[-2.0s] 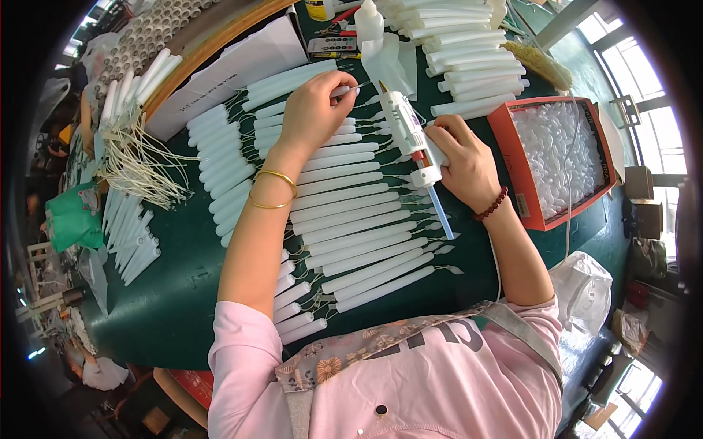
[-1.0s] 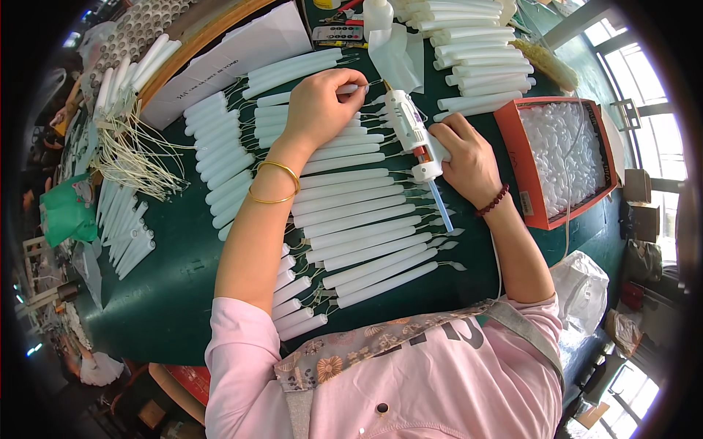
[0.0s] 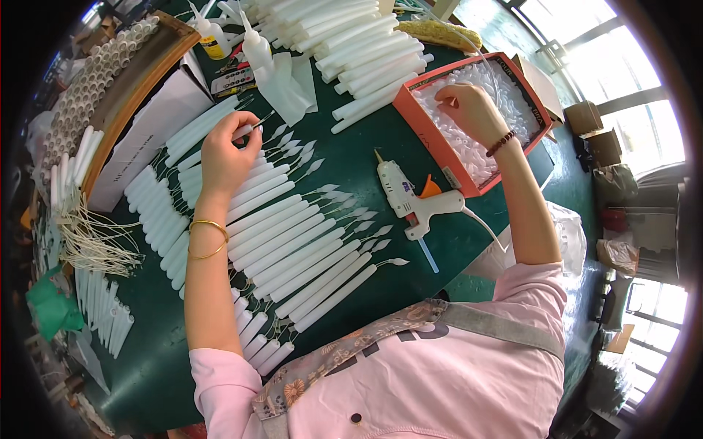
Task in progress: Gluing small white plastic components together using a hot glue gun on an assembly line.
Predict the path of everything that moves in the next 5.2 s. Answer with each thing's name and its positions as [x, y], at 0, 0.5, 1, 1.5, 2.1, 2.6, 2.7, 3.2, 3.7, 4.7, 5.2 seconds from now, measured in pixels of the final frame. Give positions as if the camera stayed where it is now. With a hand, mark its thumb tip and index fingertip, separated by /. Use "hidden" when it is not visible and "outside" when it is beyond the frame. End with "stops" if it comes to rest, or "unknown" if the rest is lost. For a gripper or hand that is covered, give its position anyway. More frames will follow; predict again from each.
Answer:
white hot glue gun: [409, 199] [409, 199] [409, 199] [409, 199] [409, 199] [399, 181] [395, 152] [319, 140] [308, 137] [310, 141] [403, 183]
small plastic flame tip: hidden hidden [298, 110] [284, 111] [274, 123] [273, 130] stops
left hand: [256, 129]/[254, 122] [257, 131]/[253, 124] [260, 130]/[259, 121] [260, 129]/[259, 120] [262, 123]/[261, 117] [235, 110]/[227, 105] [237, 110]/[230, 104] [238, 120]/[234, 111] [247, 128]/[244, 125] stops
right hand: [448, 105]/[442, 99] [445, 107]/[438, 98] [308, 102]/[303, 95] [292, 101]/[288, 99] [420, 147]/[399, 131] [441, 208]/[416, 178] [420, 186]/[402, 155] [344, 159]/[331, 134] [329, 156]/[319, 133] [331, 159]/[321, 141] [433, 198]/[417, 174]

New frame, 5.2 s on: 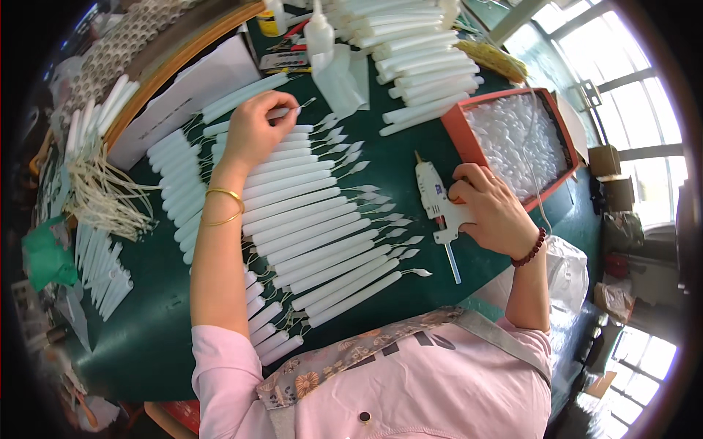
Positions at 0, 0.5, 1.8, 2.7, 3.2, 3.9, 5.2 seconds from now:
white hot glue gun: [437, 198] [438, 211] [438, 211] [435, 211] [361, 139] [344, 141] [442, 207]
white plastic candle with wires: [244, 100] [244, 100] [244, 100] [248, 100] [243, 108] [250, 113] [259, 114]
small plastic flame tip: hidden hidden [318, 102] [317, 116] stops
left hand: [293, 111]/[292, 106] [292, 112]/[290, 109] [298, 109]/[296, 105] [287, 85]/[283, 76] [282, 97]/[280, 86] [294, 108]/[294, 100] [301, 108]/[301, 102]
right hand: [465, 217]/[455, 191] [480, 132]/[476, 123] [323, 97]/[314, 95] [477, 239]/[459, 206] [387, 163]/[377, 134] [369, 163]/[364, 141] [517, 167]/[514, 155]

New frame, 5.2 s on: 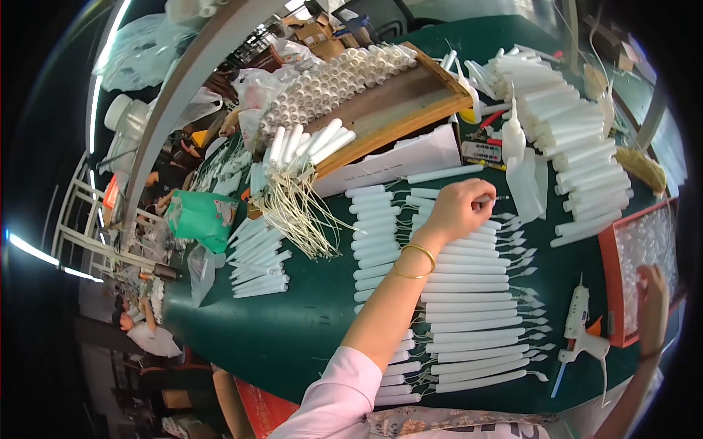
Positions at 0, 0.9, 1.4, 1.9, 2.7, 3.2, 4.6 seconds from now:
white hot glue gun: [578, 320] [578, 320] [578, 320] [578, 320] [578, 320] [582, 273] [532, 227]
white plastic candle with wires: [445, 173] [445, 173] [445, 173] [445, 173] [444, 172] [434, 181] [453, 193]
small plastic flame tip: hidden hidden [526, 194] [513, 194] [500, 211] stops
left hand: [490, 202]/[491, 196] [499, 203]/[500, 198] [493, 198]/[494, 191] [489, 200]/[490, 191] [475, 170]/[477, 157] [469, 176]/[470, 170] [485, 202]/[485, 193]
right hand: [644, 288]/[644, 276] [654, 271]/[653, 269] [530, 190]/[526, 182] [520, 188]/[515, 183] [593, 361]/[599, 324] [583, 313]/[589, 278] [540, 254]/[543, 232]

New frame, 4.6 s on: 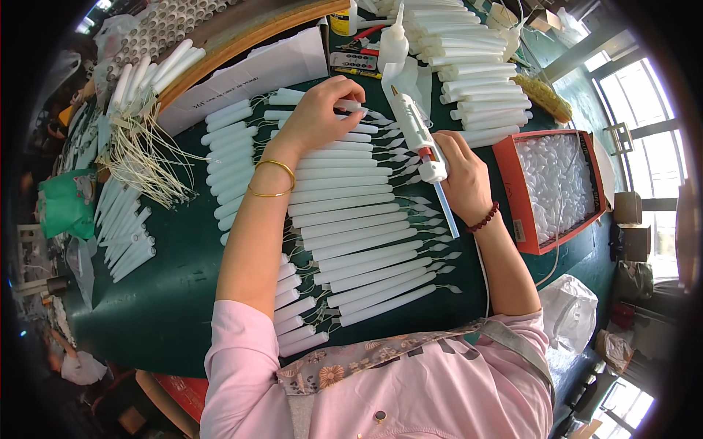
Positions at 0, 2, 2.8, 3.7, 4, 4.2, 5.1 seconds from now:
white hot glue gun: [417, 134] [485, 237] [479, 262] stops
white plastic candle with wires: [320, 100] [318, 99] [318, 99] [318, 98] [318, 97] [317, 97] [305, 104]
small plastic flame tip: hidden hidden hidden [396, 95] [391, 94] [391, 95] [364, 106]
left hand: [359, 110]/[359, 101] [352, 96]/[354, 93] [350, 98]/[352, 93] [360, 98]/[360, 91] [362, 99]/[361, 91] [362, 99]/[361, 92] [337, 103]/[345, 83]
right hand: [429, 162]/[431, 139] [505, 261]/[499, 235] [528, 164]/[525, 153] [398, 94]/[399, 96] [396, 94]/[396, 96] [395, 95]/[395, 96] [510, 285]/[503, 262]

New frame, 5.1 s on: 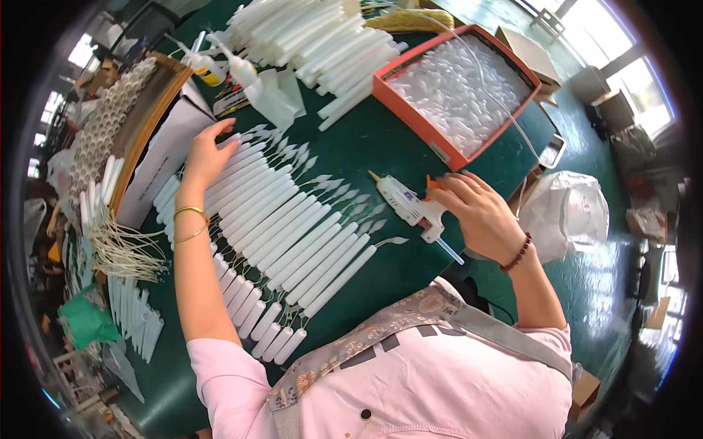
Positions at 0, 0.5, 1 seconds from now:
white hot glue gun: [411, 206] [576, 163] [521, 149]
white plastic candle with wires: [209, 155] [232, 145] [232, 145]
left hand: [234, 140]/[233, 120] [281, 242]/[289, 215] [346, 292]/[352, 281]
right hand: [462, 209]/[434, 191] [560, 182]/[571, 165] [527, 171]/[538, 145]

